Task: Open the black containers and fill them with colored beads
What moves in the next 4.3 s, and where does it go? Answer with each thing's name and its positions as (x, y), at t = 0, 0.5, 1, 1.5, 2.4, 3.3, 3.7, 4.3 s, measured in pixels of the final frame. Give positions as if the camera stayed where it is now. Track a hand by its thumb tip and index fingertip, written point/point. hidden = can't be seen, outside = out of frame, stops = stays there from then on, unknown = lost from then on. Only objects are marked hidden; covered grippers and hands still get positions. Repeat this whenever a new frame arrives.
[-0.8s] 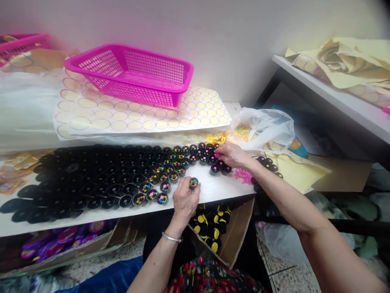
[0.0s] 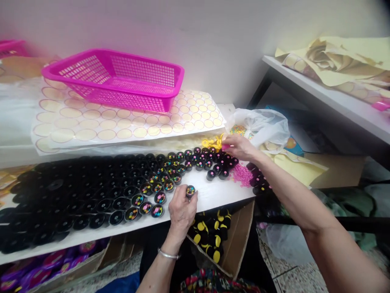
small pink bead scoop: (225, 147) (233, 139) (239, 132) (217, 150) (232, 137) (239, 138) stops
right hand: (226, 148)/(225, 150) (236, 139)/(235, 138) (237, 136)/(238, 133) (219, 154)/(217, 154) (234, 139)/(231, 140) (210, 157)/(209, 157) (211, 156)/(213, 159) (213, 155)/(212, 158)

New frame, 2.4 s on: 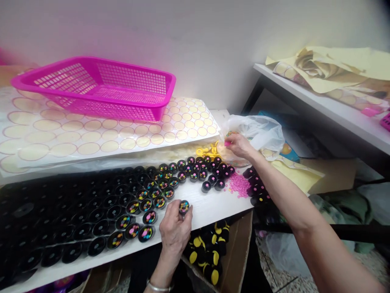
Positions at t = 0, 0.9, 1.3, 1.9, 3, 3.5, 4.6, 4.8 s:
left hand: (189, 206)/(184, 201) (190, 207)/(185, 202) (189, 207)/(185, 202) (189, 207)/(185, 202) (234, 273)/(230, 271) (219, 240)/(214, 256) (210, 216)/(212, 223) (210, 215)/(212, 224)
right hand: (230, 146)/(227, 148) (206, 167)/(205, 167) (206, 166)/(208, 169) (208, 165)/(208, 168) outside/(236, 292) (221, 255)/(214, 257) (208, 164)/(208, 167) (207, 165)/(207, 167)

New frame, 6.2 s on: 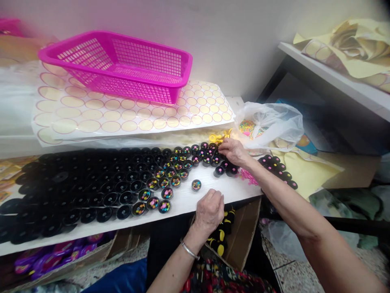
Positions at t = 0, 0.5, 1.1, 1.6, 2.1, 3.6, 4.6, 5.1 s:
left hand: (220, 197)/(221, 204) (220, 197)/(221, 204) (221, 197)/(222, 202) (221, 197)/(222, 201) (220, 198)/(222, 203) (218, 199)/(221, 204) (210, 204)/(214, 202) (202, 185)/(197, 177)
right hand: (220, 151)/(218, 154) (219, 153)/(218, 155) (242, 181)/(238, 182) (239, 177)/(234, 177) (242, 176)/(239, 179) (213, 146)/(211, 146) (244, 134)/(244, 133) (248, 130)/(247, 128)

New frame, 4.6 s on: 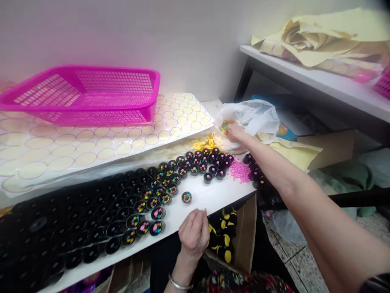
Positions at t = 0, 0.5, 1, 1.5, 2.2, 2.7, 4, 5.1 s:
round black container with colored beads: (186, 198) (190, 196) (193, 180) (195, 182) (198, 190) (199, 190) (197, 193) (193, 180)
left hand: (204, 214)/(206, 212) (194, 196)/(187, 190) (197, 182)/(190, 175) (199, 183)/(195, 180) (203, 192)/(199, 187) (203, 192)/(200, 189) (203, 192)/(203, 191) (195, 186)/(190, 180)
right hand: (228, 135)/(229, 134) (231, 130)/(230, 129) (231, 136)/(229, 135) (238, 143)/(235, 146) (229, 187)/(226, 189) (222, 187)/(221, 187) (203, 188)/(201, 192) (231, 137)/(228, 136)

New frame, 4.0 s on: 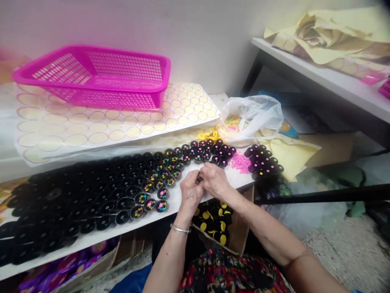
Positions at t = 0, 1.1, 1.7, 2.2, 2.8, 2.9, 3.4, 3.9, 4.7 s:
round black container with colored beads: (199, 178) (196, 166) stops
small pink bead scoop: hidden (232, 125) (234, 119) (238, 120) (238, 121) (238, 121) (238, 132) (233, 162) hidden
left hand: (204, 178)/(204, 176) (198, 171)/(193, 166) (197, 172)/(194, 166) (198, 172)/(196, 168) stops
right hand: (205, 174)/(203, 178) (234, 129)/(231, 128) (230, 125)/(230, 125) (236, 121)/(236, 120) (235, 122)/(236, 121) (235, 122)/(237, 121) (236, 136)/(237, 131) (231, 164)/(230, 161) (232, 162)/(228, 164)

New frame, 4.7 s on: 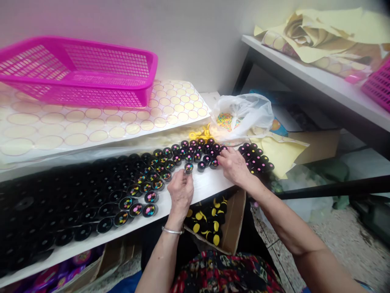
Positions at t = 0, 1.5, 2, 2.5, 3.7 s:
small pink bead scoop: hidden (223, 122) (208, 160) hidden (223, 117)
right hand: (223, 162)/(219, 165) (221, 127)/(222, 124) (209, 160)/(208, 163) (206, 164)/(206, 166) (221, 120)/(223, 119)

